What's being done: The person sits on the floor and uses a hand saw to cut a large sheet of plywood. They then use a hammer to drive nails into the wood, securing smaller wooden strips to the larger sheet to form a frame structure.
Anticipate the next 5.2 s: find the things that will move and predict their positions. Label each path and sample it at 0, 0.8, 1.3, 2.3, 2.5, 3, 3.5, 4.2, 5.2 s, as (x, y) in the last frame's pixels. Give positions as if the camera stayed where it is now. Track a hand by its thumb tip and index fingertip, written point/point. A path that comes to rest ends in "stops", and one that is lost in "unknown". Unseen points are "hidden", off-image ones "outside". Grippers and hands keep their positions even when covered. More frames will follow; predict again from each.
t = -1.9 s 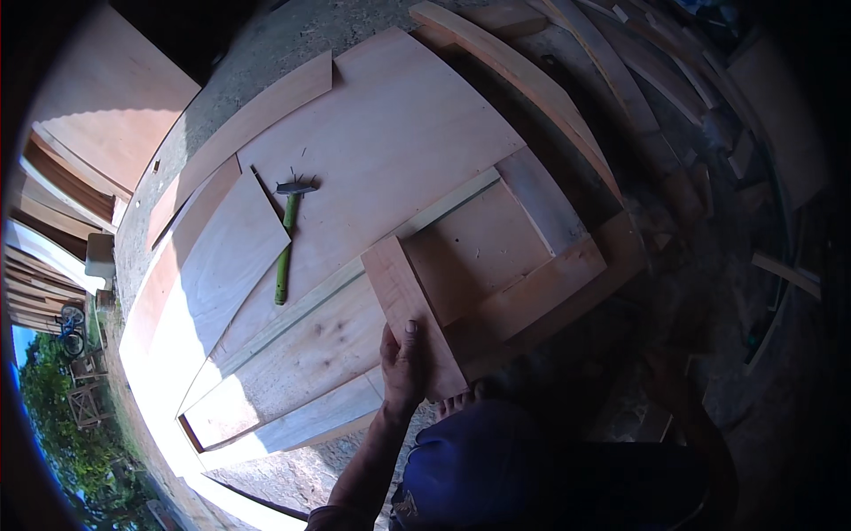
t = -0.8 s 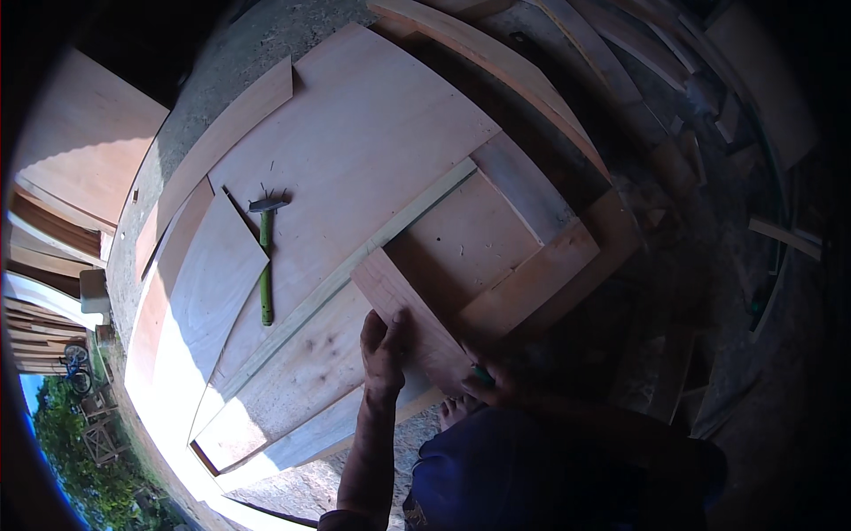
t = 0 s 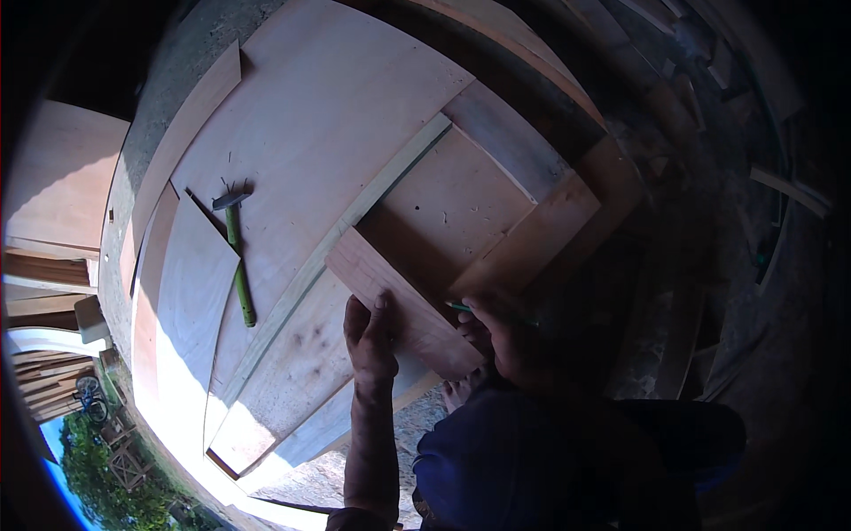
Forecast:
short wooden board: (404, 303) (403, 302) (403, 302) (474, 237) (532, 243) (554, 216) (567, 237) (553, 215) (561, 217)
green pencil: (489, 313) (490, 305) (489, 303) (568, 226) (614, 229) hidden hidden (598, 268) (632, 253)
metal try square: hidden hidden hidden hidden hidden (622, 245) (682, 256) (538, 214) (539, 214)
left hand: (380, 296)/(381, 284) (380, 298)/(380, 285) (379, 296)/(380, 285) (420, 267)/(370, 227) (487, 277)/(475, 254) (511, 272)/(502, 235) (535, 282)/(486, 208) (526, 268)/(501, 189) (533, 263)/(509, 196)
right hand: (476, 291)/(463, 297) (468, 291)/(459, 299) (468, 292)/(459, 299) (546, 247)/(545, 214) (593, 232)/(595, 210) (612, 308)/(636, 286) (653, 317)/(659, 305) (585, 272)/(570, 274) (618, 243)/(612, 228)

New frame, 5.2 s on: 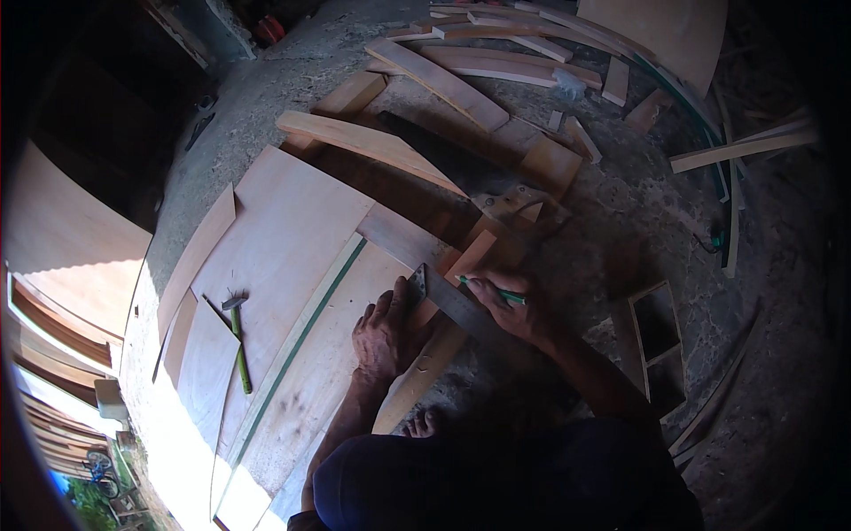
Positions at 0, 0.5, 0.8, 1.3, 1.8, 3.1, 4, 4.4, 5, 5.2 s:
short wooden board: (445, 284) (451, 284) (439, 280) (434, 295) stops
green pencil: (495, 291) (516, 318) (513, 340) (515, 321) (519, 336) (458, 233) (472, 290) (516, 315) hidden hidden
metal try square: (436, 288) (441, 288) (434, 274) (439, 261) (419, 286) (399, 270) (410, 278) (402, 278) (529, 234) (547, 291)
left hand: (432, 324)/(399, 279) (430, 325)/(401, 278) (416, 313)/(367, 274) (422, 332)/(360, 302) (419, 322)/(391, 291) (415, 334)/(390, 303) (411, 327)/(387, 298) (409, 325)/(387, 299) (442, 326)/(409, 289) (443, 332)/(413, 285)
right hand: (474, 287)/(471, 278) (492, 312)/(497, 304) (493, 328)/(497, 322) (497, 316)/(500, 306) (498, 330)/(495, 317) (458, 238)/(457, 221) (460, 294)/(458, 289) (490, 317)/(488, 309) (588, 325)/(592, 319) (588, 373)/(596, 360)

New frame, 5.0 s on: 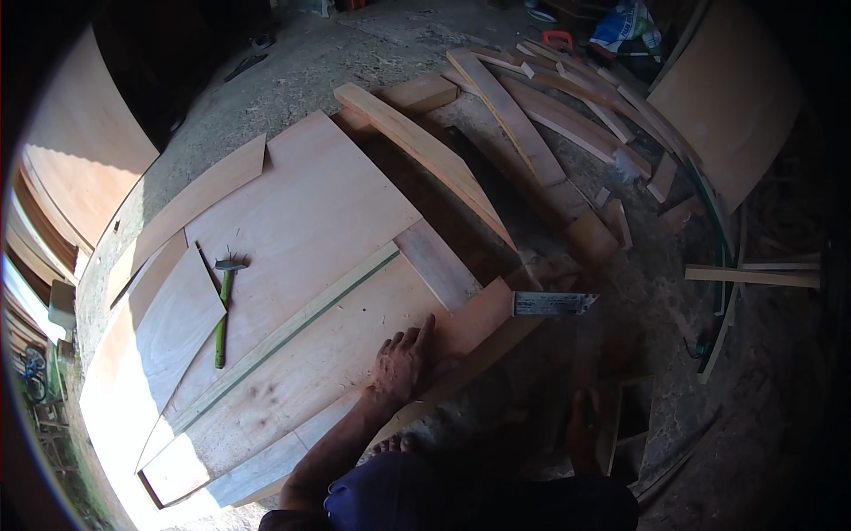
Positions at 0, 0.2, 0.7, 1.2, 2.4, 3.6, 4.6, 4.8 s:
short wooden board: (456, 332) (457, 334) (416, 224) (426, 223) (414, 224) (406, 225) (412, 223) (427, 218)
metal try square: (565, 305) (563, 361) (539, 366) stops
hand saw with wooden handle: (519, 206) (519, 206) (519, 206) (519, 206) (569, 261) (564, 259) (507, 226) (518, 221)
left hand: (449, 362)/(426, 315) (448, 368)/(432, 314) (400, 253)/(401, 210) (414, 241)/(408, 223) (402, 242)/(393, 224) (404, 235)/(396, 231) (405, 229)/(401, 231) (413, 227)/(407, 223)
right hand: (578, 395)/(581, 391) (561, 436)/(573, 427) (555, 427)/(566, 415) (555, 453)/(563, 438) (602, 312)/(603, 264) (630, 339)/(620, 319) (594, 356)/(603, 312) (591, 354)/(602, 308)

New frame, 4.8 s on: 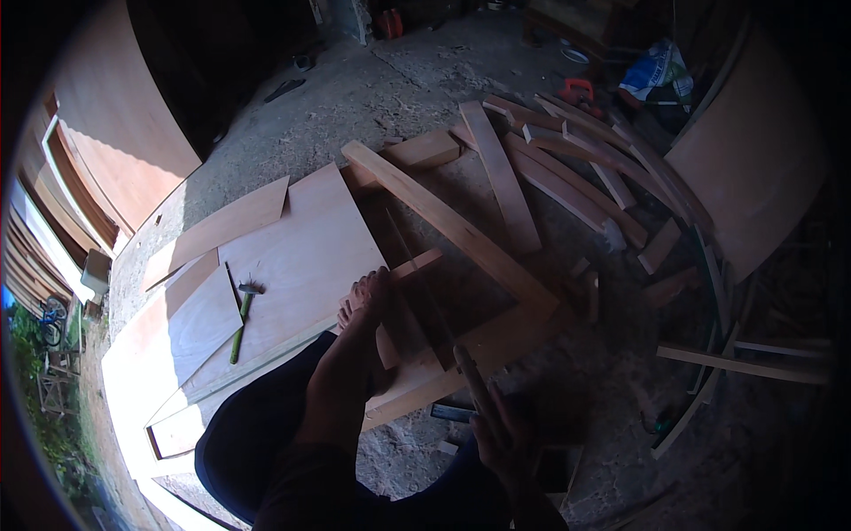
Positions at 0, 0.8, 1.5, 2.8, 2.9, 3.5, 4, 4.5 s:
hand saw with wooden handle: (436, 308) (417, 313) (417, 317) (394, 282) (392, 281) (397, 280) (391, 270) (389, 274)
right hand: (470, 423)/(487, 390) (466, 418)/(476, 387) (467, 413)/(472, 387) (433, 358)/(440, 327) (436, 366)/(443, 334) (445, 372)/(446, 346) (432, 351)/(438, 324) (431, 360)/(437, 327)

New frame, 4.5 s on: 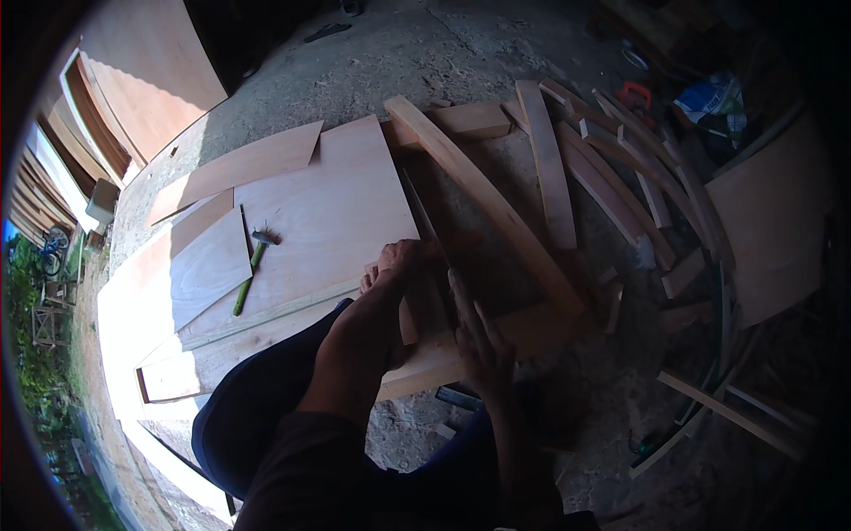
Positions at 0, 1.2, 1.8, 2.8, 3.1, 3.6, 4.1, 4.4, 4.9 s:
hand saw with wooden handle: (439, 250) (454, 287) (446, 239) (439, 235) (472, 324) (473, 326) (468, 320) (447, 269) (452, 280)
right hand: (467, 349)/(480, 317) (483, 376)/(483, 346) (464, 330)/(474, 299) (462, 314)/(467, 286) (496, 418)/(500, 379) (490, 408)/(496, 369) (488, 404)/(498, 361) (473, 362)/(480, 322) (481, 388)/(490, 350)

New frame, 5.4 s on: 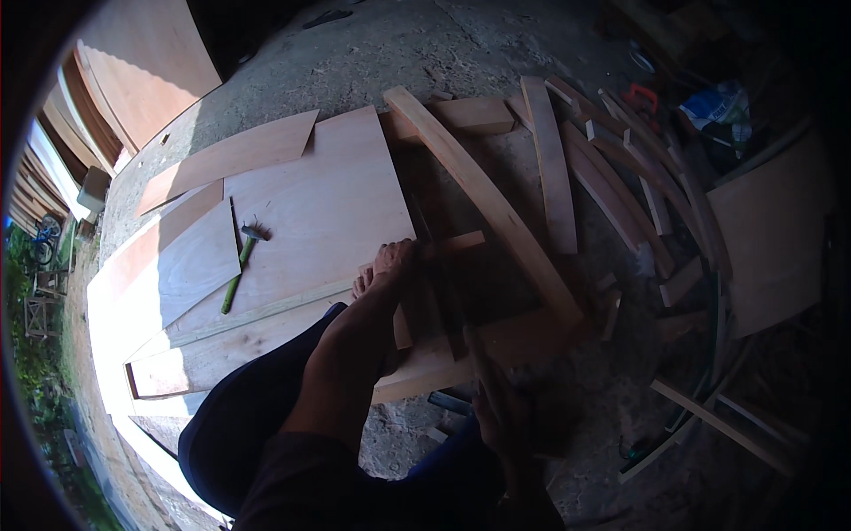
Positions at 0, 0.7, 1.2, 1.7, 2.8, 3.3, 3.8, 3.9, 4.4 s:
hand saw with wooden handle: (451, 292) (451, 316) (454, 323) (449, 323) (444, 261) (440, 264) (439, 260) (436, 249) (441, 253)
right hand: (476, 390)/(483, 347) (484, 406)/(486, 368) (481, 419)/(487, 385) (478, 427)/(488, 397) (463, 342)/(470, 307) (459, 349)/(468, 313) (459, 351)/(467, 317) (450, 330)/(458, 294) (461, 333)/(461, 299)

